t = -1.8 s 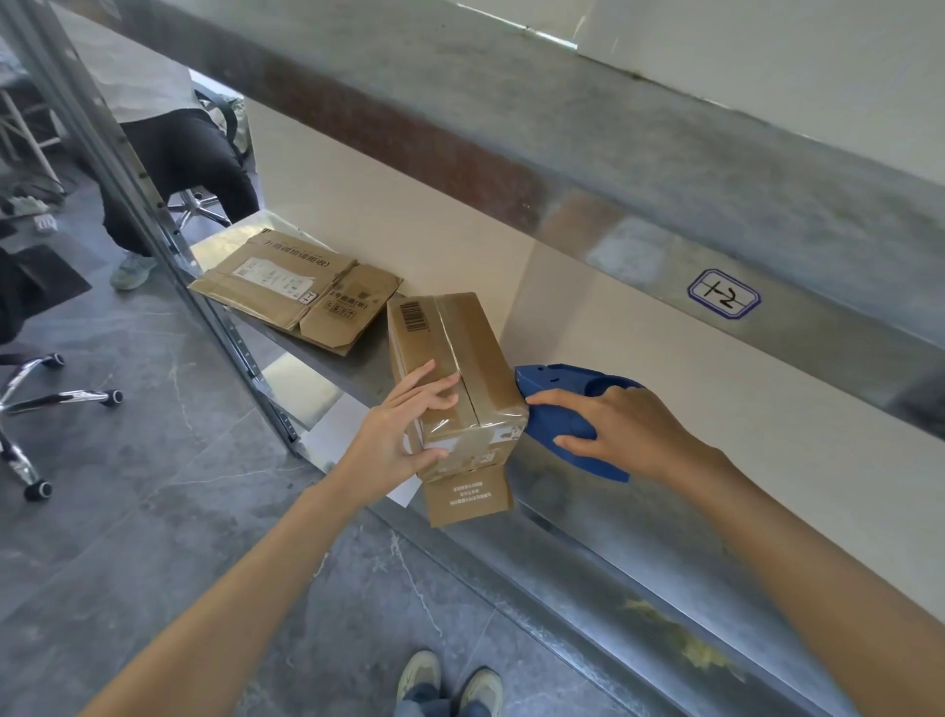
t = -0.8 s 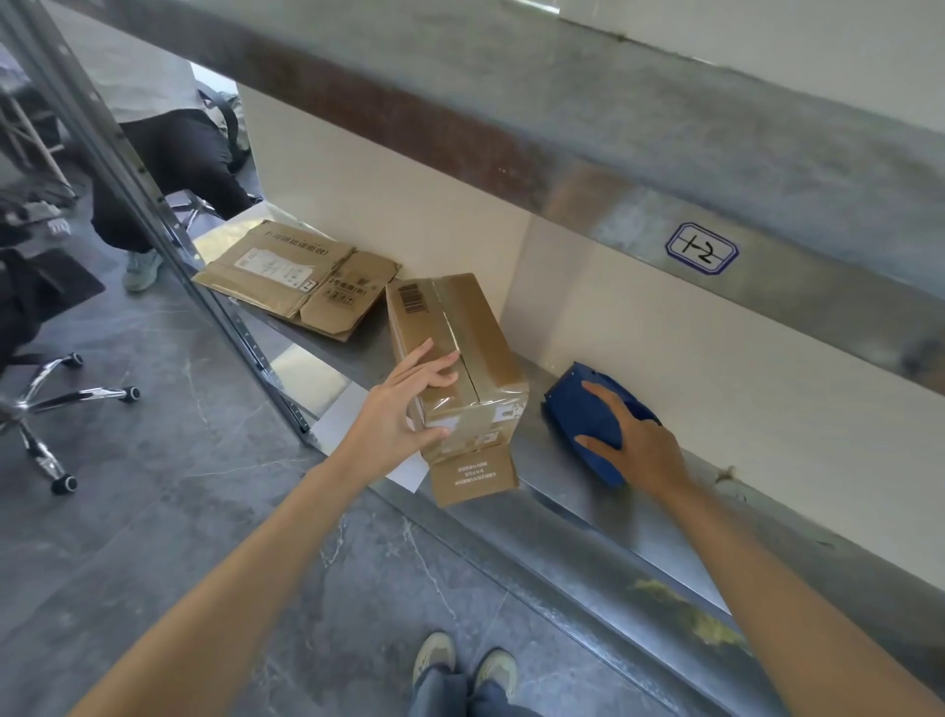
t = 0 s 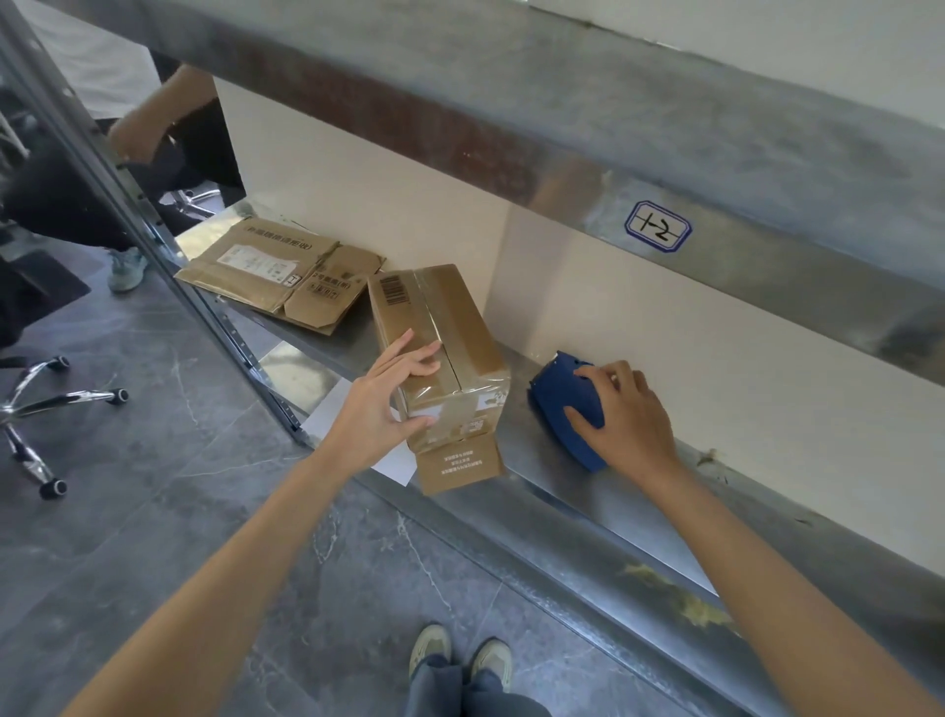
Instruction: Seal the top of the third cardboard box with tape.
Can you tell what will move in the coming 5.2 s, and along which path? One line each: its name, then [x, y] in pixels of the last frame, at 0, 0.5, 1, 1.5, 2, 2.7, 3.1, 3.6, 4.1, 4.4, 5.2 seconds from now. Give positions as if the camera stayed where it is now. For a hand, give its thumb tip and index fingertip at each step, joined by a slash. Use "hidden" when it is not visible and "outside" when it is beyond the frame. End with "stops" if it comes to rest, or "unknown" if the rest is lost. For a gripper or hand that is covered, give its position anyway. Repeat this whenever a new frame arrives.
blue tape dispenser: [576, 407] [601, 408] stops
left hand: [440, 418]/[437, 371] [439, 417]/[438, 369] [439, 416]/[437, 371] [448, 406]/[438, 371] [430, 385]/[439, 368] [418, 381]/[437, 362] [417, 384]/[434, 362] [394, 394]/[426, 362] [406, 387]/[425, 365] [431, 386]/[426, 365] [444, 402]/[426, 364]
right hand: [570, 408]/[577, 371] [516, 381]/[501, 338] [493, 406]/[511, 337] [476, 397]/[474, 343] [472, 372]/[470, 346] [487, 366]/[475, 346] [488, 362]/[475, 342] [515, 372]/[478, 345] [493, 366]/[478, 347] [473, 376]/[478, 349] [479, 397]/[476, 349]

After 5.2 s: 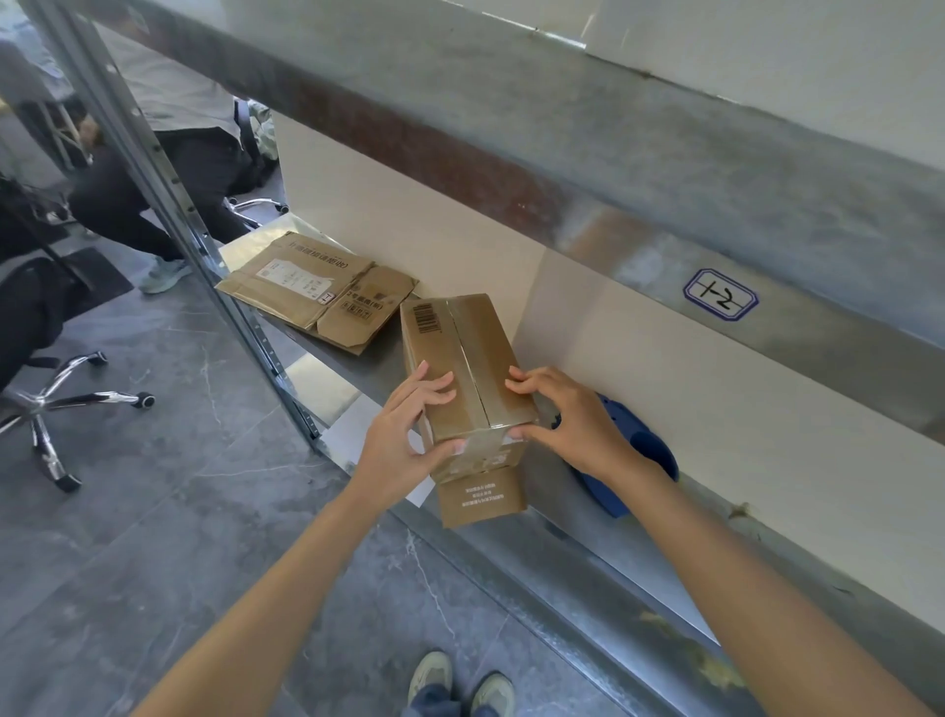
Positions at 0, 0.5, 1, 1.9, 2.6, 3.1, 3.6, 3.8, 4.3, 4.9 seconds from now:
small taped cardboard box: [468, 390] [469, 391] [470, 393] [451, 382] [427, 388] [413, 389] [389, 364] [378, 359] [371, 360] [416, 403]
left hand: [471, 437]/[454, 395] [472, 416]/[456, 402] [450, 414]/[455, 399] [398, 341]/[416, 285] [392, 370]/[407, 332] [348, 388]/[395, 303] [332, 406]/[375, 317] [316, 404]/[361, 314] [324, 410]/[341, 320] [452, 458]/[369, 387]
right hand: [506, 433]/[506, 383] [493, 406]/[509, 394] [523, 397]/[507, 389] [526, 397]/[510, 381] [410, 455]/[525, 399] [466, 455]/[516, 399] [480, 424]/[497, 362] [457, 406]/[492, 347] [445, 384]/[478, 319] [434, 483]/[451, 380]

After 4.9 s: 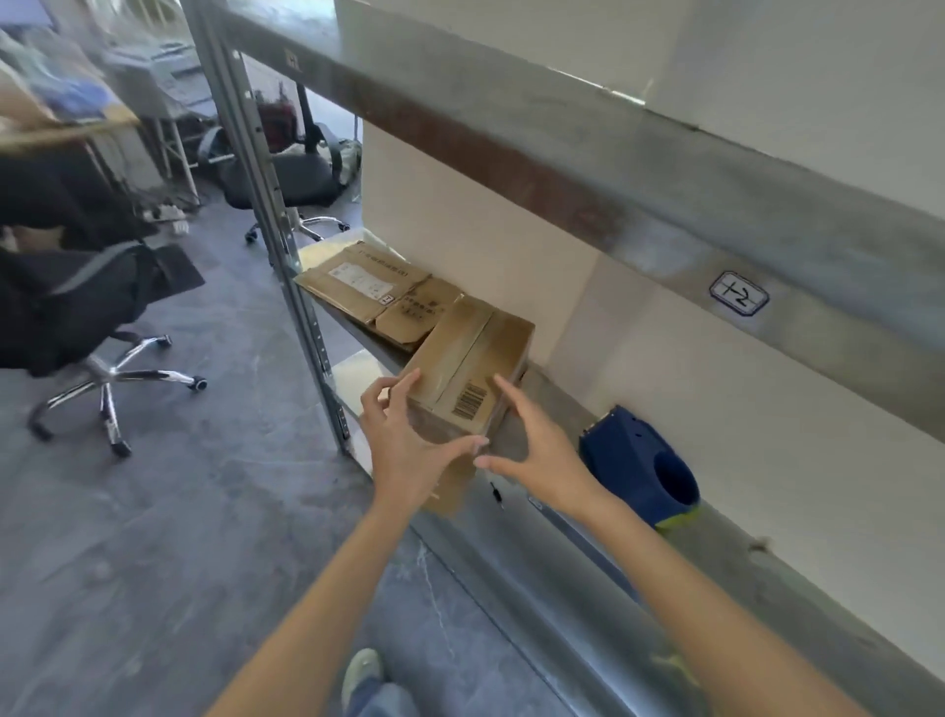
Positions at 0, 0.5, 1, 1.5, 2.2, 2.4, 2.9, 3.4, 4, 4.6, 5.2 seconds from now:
small taped cardboard box: [465, 384] [528, 400] [542, 400] stops
blue tape dispenser: [638, 467] [638, 467] [638, 467] [625, 463] [630, 459] [632, 459] [651, 460] [688, 489] [660, 502] [700, 485] [676, 481]
left hand: [489, 440]/[424, 370] [507, 451]/[505, 410] [516, 447]/[518, 409] [498, 463]/[479, 404] [462, 481]/[463, 434] [463, 481]/[464, 439] [486, 444]/[496, 408] [602, 437]/[616, 402] [572, 452]/[596, 454] [489, 411]/[506, 413] [498, 440]/[491, 416]
right hand: [470, 459]/[495, 373] [562, 436]/[557, 388] [568, 437]/[567, 381] [627, 471]/[641, 430] [627, 485]/[635, 408] [617, 464]/[639, 408] [646, 476]/[647, 412] [696, 524]/[691, 452] [673, 536]/[654, 464] [698, 498]/[686, 423] [676, 488]/[642, 446]

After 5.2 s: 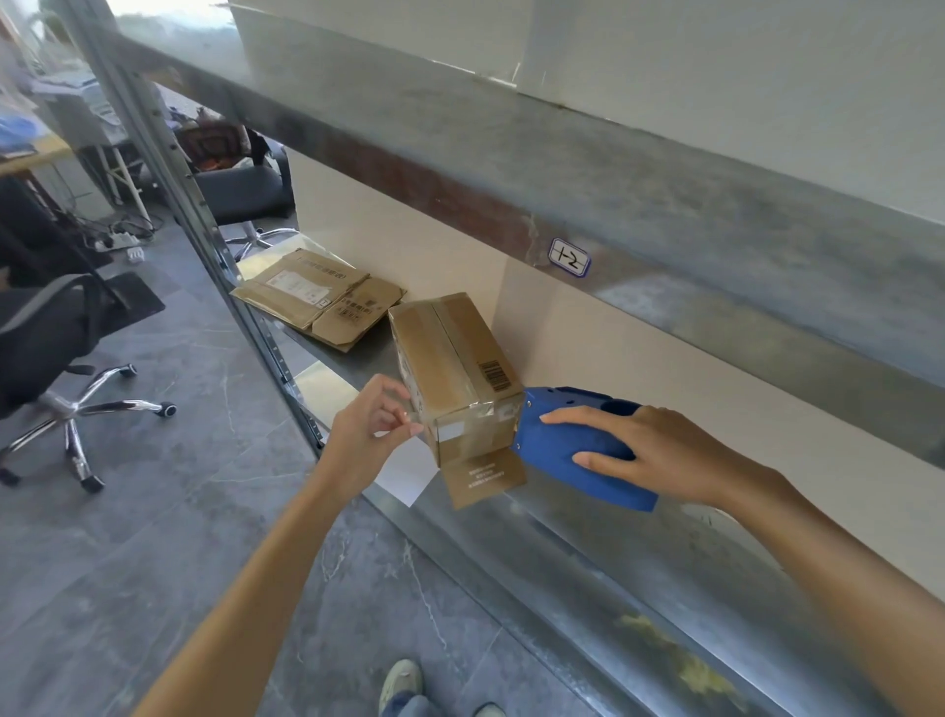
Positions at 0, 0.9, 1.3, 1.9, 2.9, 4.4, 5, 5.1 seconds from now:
small taped cardboard box: [456, 381] [449, 376] [450, 374] [450, 373] [446, 366] [427, 377] stops
blue tape dispenser: [583, 444] [523, 413] [513, 404] [503, 398] [485, 394] [488, 395] [538, 374] [549, 375]
left hand: [419, 425]/[409, 403] [431, 419]/[435, 386] [437, 416]/[436, 384] [443, 404]/[437, 392] [446, 415]/[441, 391] [426, 427]/[418, 385] stops
right hand: [577, 450]/[542, 414] [563, 443]/[529, 405] [564, 436]/[534, 397] [564, 437]/[539, 396] [557, 438]/[532, 396] [511, 438]/[478, 395] [568, 412]/[532, 378] [579, 411]/[544, 378]

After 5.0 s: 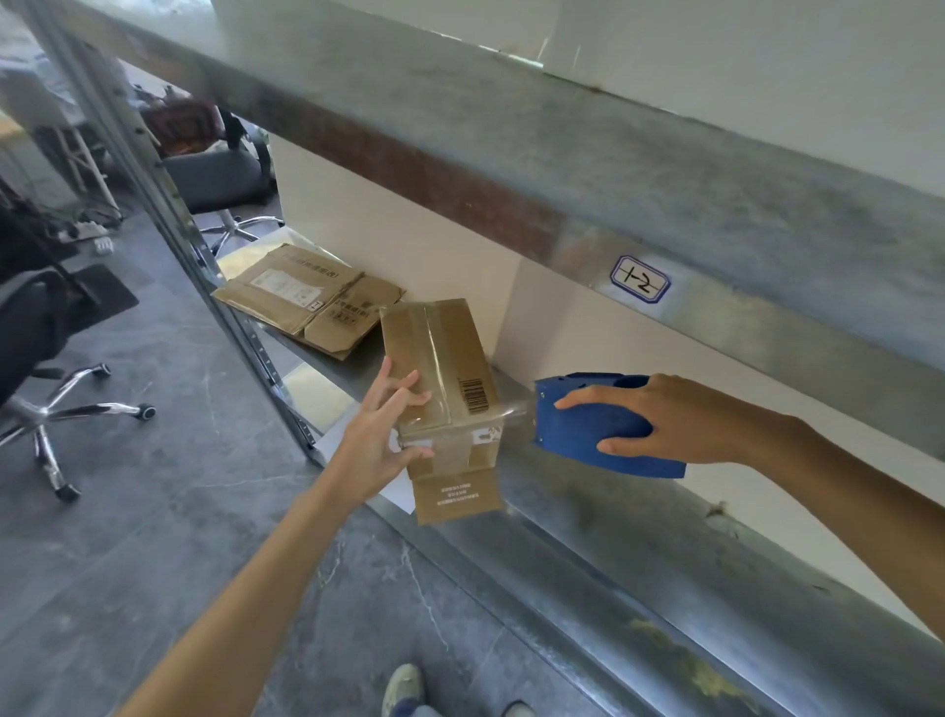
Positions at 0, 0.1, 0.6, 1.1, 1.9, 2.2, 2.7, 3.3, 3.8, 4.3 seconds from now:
blue tape dispenser: [605, 423] [617, 422] [576, 422] [530, 422] [561, 448] [580, 449] [583, 451] [575, 438] stops
left hand: [438, 444]/[429, 398] [438, 443]/[429, 397] [438, 447]/[428, 402] [438, 448]/[428, 403] [437, 447]/[427, 401] [438, 446]/[427, 401] [436, 447]/[425, 400] [439, 444]/[428, 402] [435, 433]/[428, 398] [418, 412]/[427, 402]
right hand: [600, 434]/[561, 397] [612, 433]/[573, 396] [567, 427]/[542, 379] [529, 429]/[510, 383] [555, 457]/[554, 413] [567, 465]/[570, 417] [575, 462]/[582, 412] [517, 434]/[532, 380] [457, 429]/[460, 381] [466, 400]/[461, 381]

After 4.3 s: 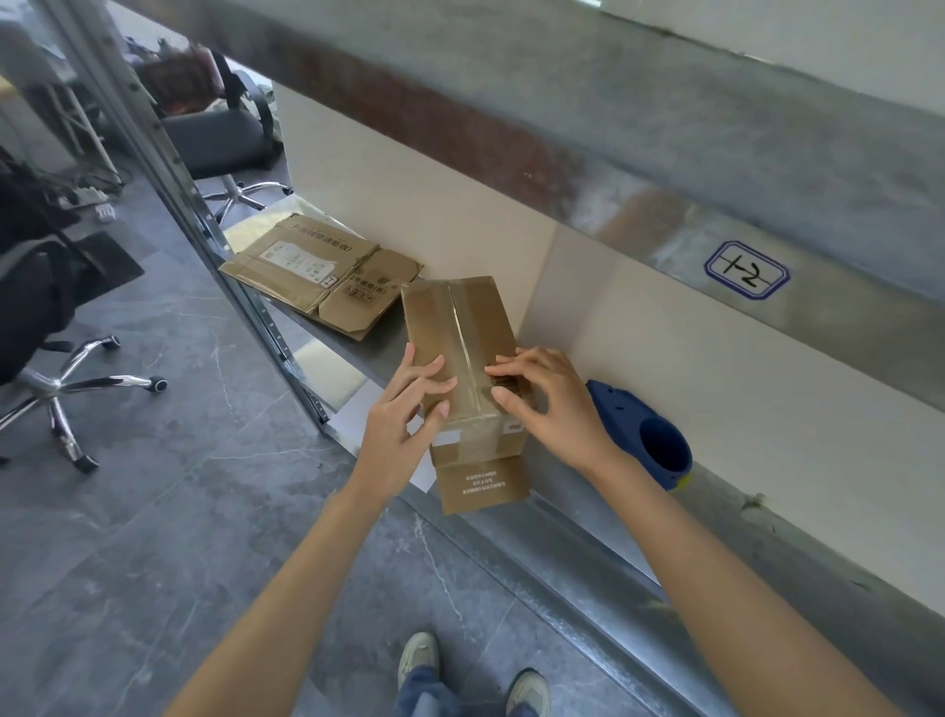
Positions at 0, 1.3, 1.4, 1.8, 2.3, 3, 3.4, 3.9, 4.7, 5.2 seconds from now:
left hand: [445, 401]/[454, 389] [429, 406]/[453, 387] [433, 403]/[455, 387] [443, 392]/[454, 382] [435, 396]/[452, 386] [467, 416]/[455, 387] [464, 410]/[456, 391] [446, 448]/[453, 379] [457, 430]/[455, 383] [411, 376]/[426, 312]
right hand: [496, 388]/[490, 368] [529, 386]/[498, 363] [523, 385]/[499, 365] [498, 397]/[497, 367] [510, 386]/[496, 370] [489, 423]/[496, 377] [486, 395]/[500, 384] [528, 441]/[496, 369] [506, 424]/[498, 376] [511, 422]/[487, 370]

